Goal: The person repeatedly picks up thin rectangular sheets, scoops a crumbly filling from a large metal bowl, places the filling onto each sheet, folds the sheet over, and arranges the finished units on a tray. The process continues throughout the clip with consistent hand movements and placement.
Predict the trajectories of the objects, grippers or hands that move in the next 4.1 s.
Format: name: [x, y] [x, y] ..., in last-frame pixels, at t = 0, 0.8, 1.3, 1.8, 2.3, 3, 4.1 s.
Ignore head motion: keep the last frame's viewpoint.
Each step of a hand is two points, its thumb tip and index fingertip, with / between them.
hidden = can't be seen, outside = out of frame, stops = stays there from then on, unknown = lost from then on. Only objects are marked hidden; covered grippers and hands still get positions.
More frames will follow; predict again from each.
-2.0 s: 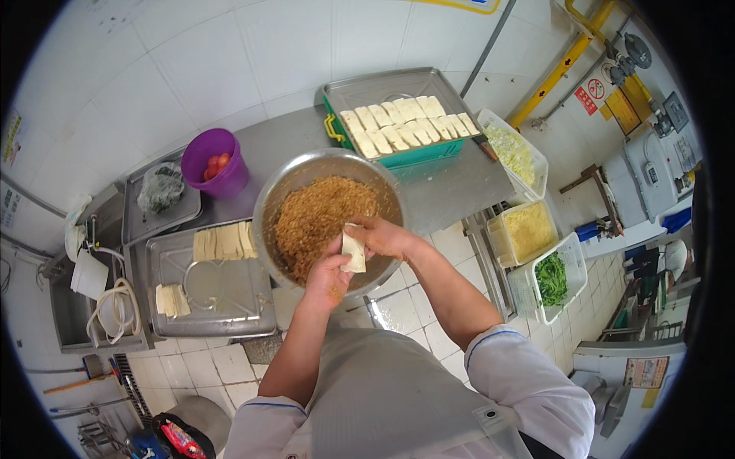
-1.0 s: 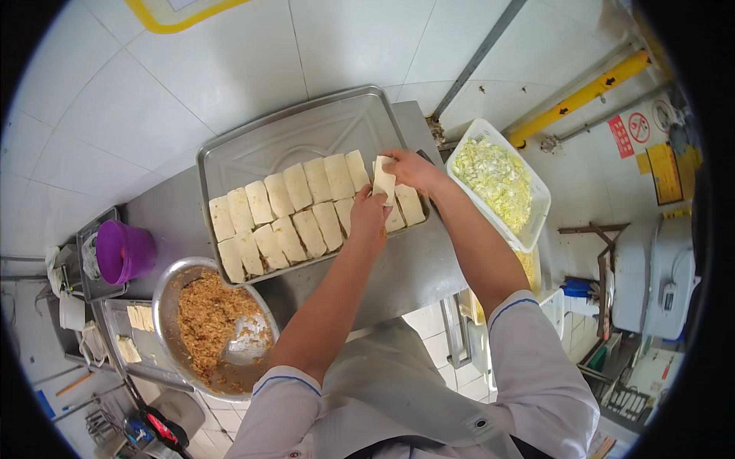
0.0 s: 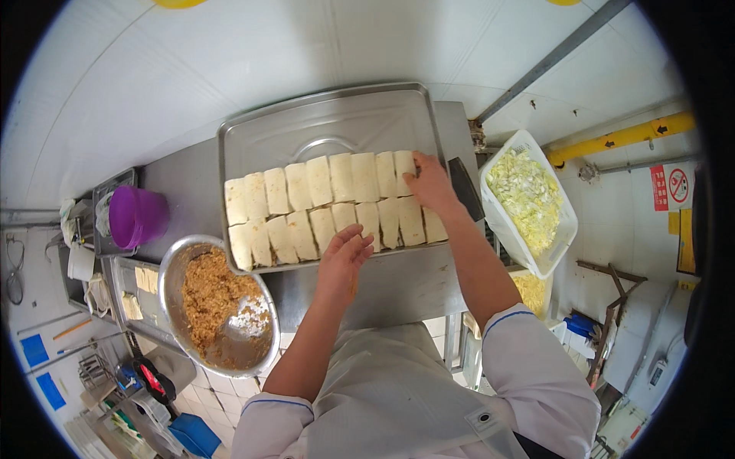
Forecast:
left hand: [357, 239]/[359, 229] [192, 371]/[191, 363] [147, 329]/[149, 323] [145, 276]/[145, 266] [154, 271]/[154, 257] [155, 269]/[157, 260] [155, 273]/[157, 266]
right hand: [409, 175]/[418, 154] [216, 342]/[215, 320] [173, 326]/[176, 313] [152, 305]/[157, 296] [147, 291]/[157, 283] [154, 274]/[159, 259] [150, 273]/[155, 262]

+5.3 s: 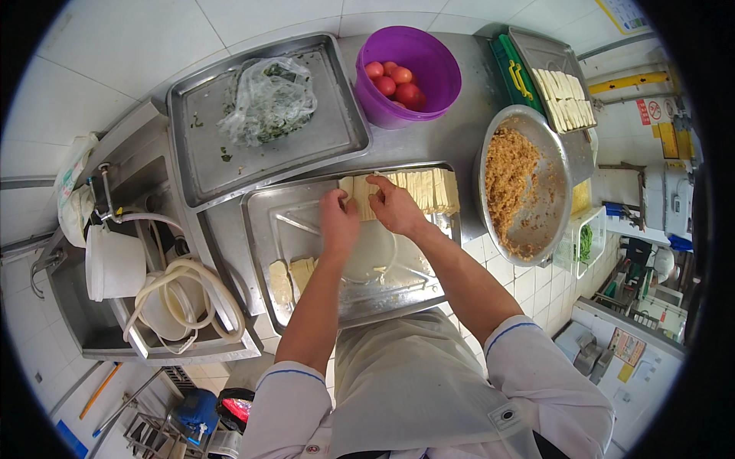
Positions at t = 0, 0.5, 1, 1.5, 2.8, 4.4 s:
rectangular tofu slice: [346, 192] [339, 198] [406, 189] [499, 215] [529, 217] [556, 214]
portion of brown crumbly filling: hidden hidden hidden hidden [510, 208] [538, 211]
left hand: [350, 201]/[342, 193] [344, 209]/[337, 194] [388, 196]/[376, 173] [476, 199]/[478, 189] [517, 206]/[511, 190] [540, 200]/[536, 187]
right hand: [372, 199]/[372, 180] [354, 199]/[342, 200] [412, 197]/[392, 185] [509, 184]/[504, 183] [510, 216]/[505, 209] [544, 198]/[542, 199]

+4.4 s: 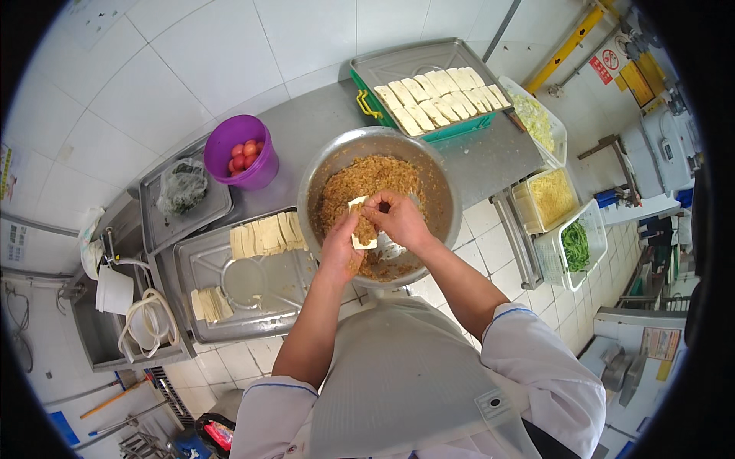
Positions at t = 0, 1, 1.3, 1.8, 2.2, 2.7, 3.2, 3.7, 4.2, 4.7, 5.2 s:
rectangular tofu slice: [362, 223] [335, 228] [346, 228] [345, 231] [331, 214] [309, 225] [321, 224] [338, 218] [339, 216] [346, 224] [286, 262]
portion of brown crumbly filling: [364, 226] [335, 228] [348, 232] [347, 234] [329, 230] [308, 225] [320, 224] [339, 219] [339, 217] [347, 227] [285, 261]
left hand: [354, 213]/[362, 203] [320, 216]/[336, 208] [339, 216]/[346, 207] [323, 214]/[346, 207] [301, 215]/[333, 200] [276, 223]/[304, 206] [292, 220]/[316, 205] [332, 217]/[337, 198] [332, 210]/[340, 196] [334, 214]/[344, 204] [273, 258]/[283, 241]
right hand: [366, 210]/[370, 212] [360, 221]/[351, 218] [354, 215]/[352, 214] [350, 229]/[343, 205] [342, 251]/[335, 221] [369, 270]/[369, 269] [371, 251]/[365, 248] [354, 226]/[348, 219] [355, 228]/[355, 219] [348, 213]/[354, 210] [381, 212]/[381, 202]

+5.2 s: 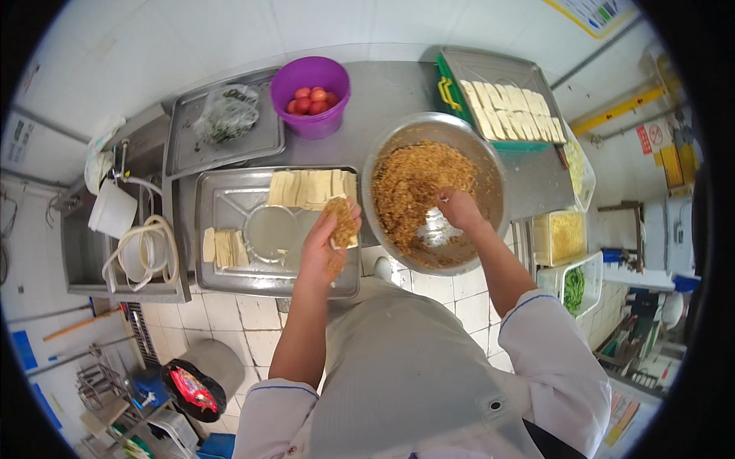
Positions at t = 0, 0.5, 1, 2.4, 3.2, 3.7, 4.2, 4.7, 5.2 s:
rectangular tofu slice: [341, 223] [250, 252] [233, 251] [232, 243] [278, 215] [420, 231] [509, 214] [548, 185] [548, 118]
rectangular tofu slice: [277, 188] [277, 188] [287, 187] [286, 190] [263, 209] [428, 231] [517, 209] [552, 181] [551, 114]
portion of brown crumbly filling: [340, 220] [249, 251] [232, 249] [231, 241] hidden hidden hidden hidden hidden
left hand: [331, 214]/[341, 200] [239, 246]/[248, 233] [225, 245]/[233, 232] [223, 236]/[232, 224] [258, 202]/[277, 189] [426, 233]/[429, 206] [512, 208]/[507, 201] [550, 181]/[546, 172] [552, 123]/[539, 117]
right hand: [438, 199]/[439, 190] [291, 176]/[295, 172] [299, 171]/[307, 164] [292, 181]/[301, 174] [272, 206]/[284, 196] [430, 214]/[431, 199] [518, 201]/[510, 192] [549, 161]/[543, 168] [552, 113]/[542, 108]

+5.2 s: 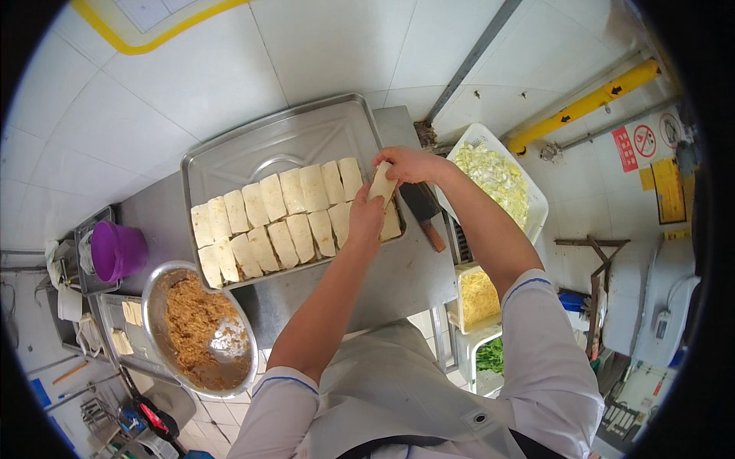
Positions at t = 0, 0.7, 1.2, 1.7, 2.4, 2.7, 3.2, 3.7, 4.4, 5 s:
rectangular tofu slice: [384, 186] [371, 177] hidden hidden hidden hidden hidden hidden hidden hidden
left hand: [381, 200]/[370, 186] [384, 198]/[367, 187] [340, 244]/[328, 227] [228, 357]/[216, 346] [167, 378]/[163, 370] [156, 368]/[151, 360] [148, 351]/[146, 341] [150, 344]/[147, 335] [150, 341]/[148, 332] [153, 339]/[149, 329]
right hand: [388, 177]/[376, 169] [376, 165]/[360, 156] [379, 158]/[372, 143] [274, 316]/[270, 298] [206, 259]/[215, 229] [208, 239]/[228, 210] [223, 229]/[251, 201] [239, 215]/[270, 190] [272, 191]/[304, 168] [308, 180]/[342, 162]

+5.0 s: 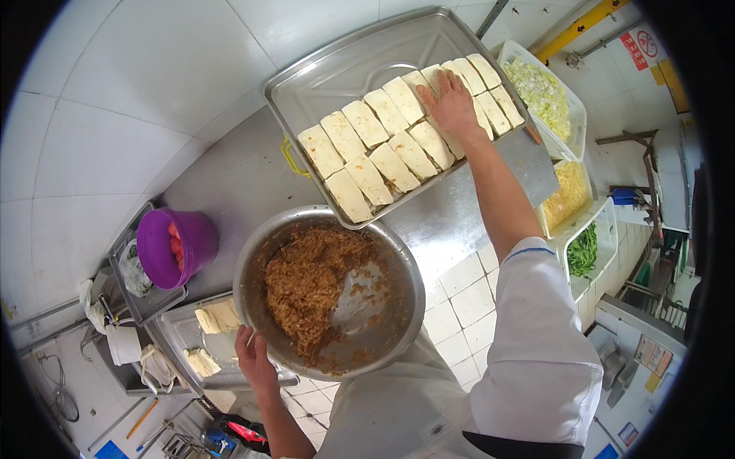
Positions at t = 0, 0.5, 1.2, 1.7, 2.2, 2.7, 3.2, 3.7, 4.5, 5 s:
rectangular tofu slice: [202, 321] [202, 321] [202, 321] [202, 321] [199, 316] [200, 312] [183, 353] [230, 379] [290, 372] [303, 376]
portion of brown crumbly filling: hidden hidden hidden hidden hidden hidden hidden [338, 313] [301, 333] [317, 349]
left hand: [259, 338]/[248, 328] [240, 347]/[232, 338] [205, 322]/[200, 315] [217, 308]/[212, 298] [215, 307]/[211, 296] [215, 303]/[214, 293] [187, 344]/[185, 331] [221, 362]/[229, 343] [301, 342]/[298, 319] [310, 340]/[314, 321]
right hand: [422, 86]/[445, 68] [458, 71]/[475, 64] [247, 263]/[245, 241] [226, 336]/[225, 320] [220, 328]/[224, 314] [236, 336]/[241, 326] [404, 256]/[408, 237] [339, 322]/[346, 315] [312, 337]/[310, 334] [312, 342]/[309, 337]

